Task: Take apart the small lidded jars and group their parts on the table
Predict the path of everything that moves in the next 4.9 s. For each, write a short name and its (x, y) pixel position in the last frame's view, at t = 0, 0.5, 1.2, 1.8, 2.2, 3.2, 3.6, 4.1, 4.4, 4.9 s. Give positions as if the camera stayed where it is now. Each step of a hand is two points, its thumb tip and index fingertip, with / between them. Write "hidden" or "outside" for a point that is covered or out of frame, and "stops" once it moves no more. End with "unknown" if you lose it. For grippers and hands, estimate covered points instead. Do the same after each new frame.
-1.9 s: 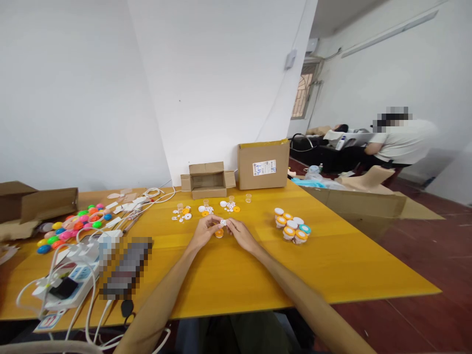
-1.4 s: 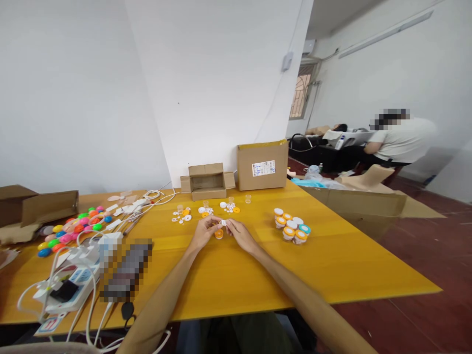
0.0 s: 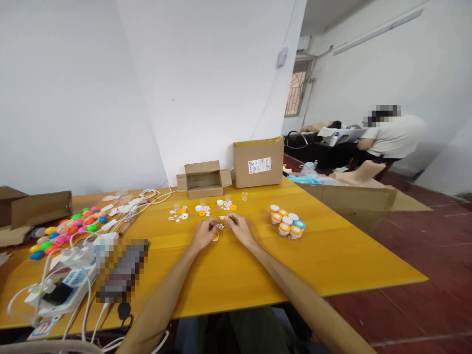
white plastic lid assembly: (221, 226) (221, 223) (219, 222) (220, 222) (220, 222) (217, 225) (223, 225) (221, 224) (226, 223) (241, 213)
right hand: (224, 217)/(224, 223) (220, 222)/(217, 224) (220, 220)/(220, 227) (221, 219)/(225, 230) (222, 218)/(226, 230) (233, 219)/(232, 223) (229, 224)/(229, 225) (224, 230)/(217, 228) (229, 226)/(221, 226) (248, 216)/(239, 218)

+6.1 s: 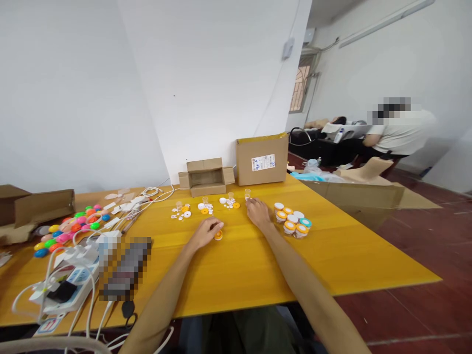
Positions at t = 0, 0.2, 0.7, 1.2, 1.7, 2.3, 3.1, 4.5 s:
left hand: (224, 223)/(221, 232) (224, 225)/(223, 231) (224, 226)/(224, 231) (225, 227)/(224, 231) (225, 228)/(224, 231) (217, 238)/(223, 234) (219, 235)/(227, 225) (224, 234)/(226, 219)
right hand: (248, 205)/(244, 206) (250, 207)/(242, 203) (250, 206)/(243, 204) (250, 205)/(244, 204) (251, 206)/(245, 205) (251, 208)/(245, 207) (247, 208)/(242, 204) (227, 228)/(219, 232)

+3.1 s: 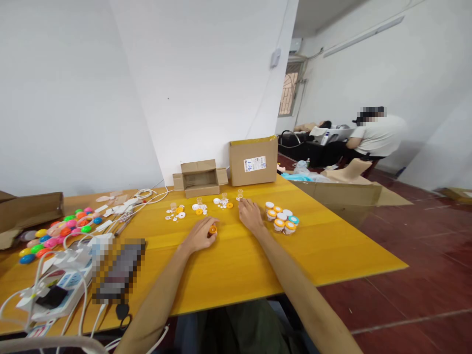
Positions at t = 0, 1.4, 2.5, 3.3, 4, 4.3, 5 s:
orange round jar insert: (213, 229) (215, 228) (216, 226) (217, 224) (226, 224) stops
left hand: (213, 235)/(221, 225) (218, 233)/(220, 219) (221, 231)/(219, 222) (220, 232)/(220, 224) (214, 233)/(218, 227) (215, 232)/(217, 229) (213, 230)/(214, 234)
right hand: (240, 208)/(235, 204) (220, 228)/(213, 232) (215, 230)/(216, 230) (214, 228)/(215, 224) (223, 225)/(221, 224) (222, 227)/(221, 223) (223, 227)/(222, 226)

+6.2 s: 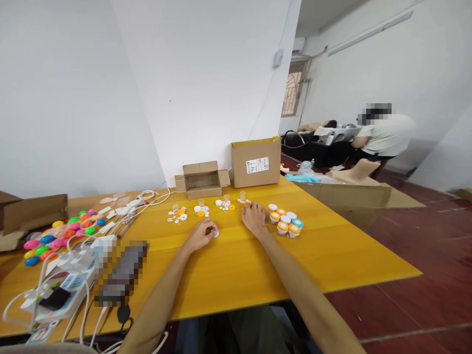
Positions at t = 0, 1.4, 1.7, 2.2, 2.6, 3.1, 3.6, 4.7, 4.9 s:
right hand: (244, 209)/(245, 208) (220, 232)/(217, 235) (219, 231)/(218, 235) (221, 231)/(219, 235) (221, 231)/(219, 235) (225, 225)/(223, 229) (227, 225)/(224, 229) (221, 229)/(219, 230) (220, 229)/(219, 230)

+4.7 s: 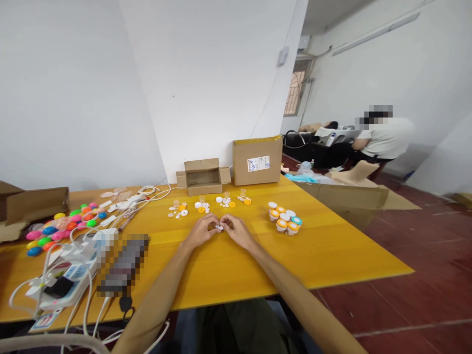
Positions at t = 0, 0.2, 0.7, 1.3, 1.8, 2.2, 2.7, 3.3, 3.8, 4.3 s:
left hand: (219, 231)/(219, 229) (219, 230)/(218, 231) (219, 227)/(219, 229) (213, 228)/(212, 230) (219, 227)/(228, 227) (219, 228)/(224, 230) (217, 226)/(222, 227) (220, 221)/(219, 222) (219, 218)/(219, 219) (218, 223)/(221, 223)
right hand: (221, 225)/(219, 225) (221, 225)/(220, 226) (221, 224)/(218, 226) (219, 228)/(222, 230) (223, 240)/(227, 230) (224, 232)/(225, 227) (227, 226)/(220, 228) (219, 228)/(217, 227) (218, 226)/(216, 223) (220, 222)/(217, 223)

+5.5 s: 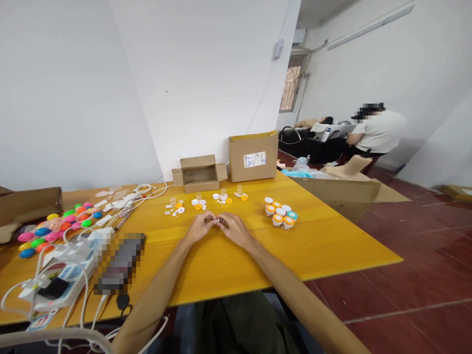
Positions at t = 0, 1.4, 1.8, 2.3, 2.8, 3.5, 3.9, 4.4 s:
left hand: (218, 220)/(216, 223) (212, 220)/(214, 223) (213, 220)/(212, 225) (213, 221)/(214, 226) (210, 218)/(212, 221) (206, 218)/(211, 220) (204, 227)/(212, 223) (206, 221)/(213, 219)

